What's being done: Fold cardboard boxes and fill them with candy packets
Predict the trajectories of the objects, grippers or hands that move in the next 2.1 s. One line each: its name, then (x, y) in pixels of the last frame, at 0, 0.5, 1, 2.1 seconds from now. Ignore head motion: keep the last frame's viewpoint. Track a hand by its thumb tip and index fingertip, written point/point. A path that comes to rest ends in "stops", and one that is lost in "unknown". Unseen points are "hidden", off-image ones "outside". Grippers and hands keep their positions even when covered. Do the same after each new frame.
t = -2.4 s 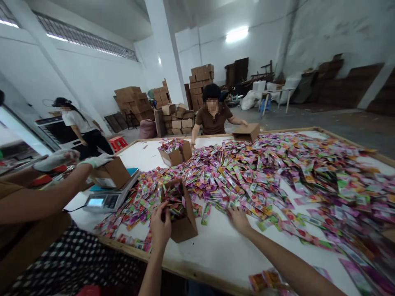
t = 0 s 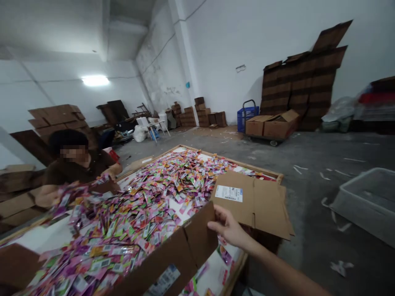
cardboard box with white label: (176, 259) (151, 284) (148, 273) (160, 262)
right hand: (207, 223)/(199, 208) (163, 243)/(170, 212) (154, 270)/(161, 222) (154, 295)/(163, 274)

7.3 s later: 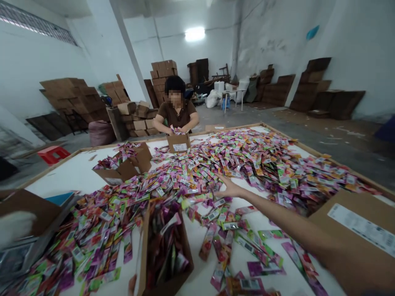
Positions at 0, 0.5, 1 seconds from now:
right hand: (210, 192)/(213, 174) (192, 202)/(194, 189) (193, 190)/(191, 181)

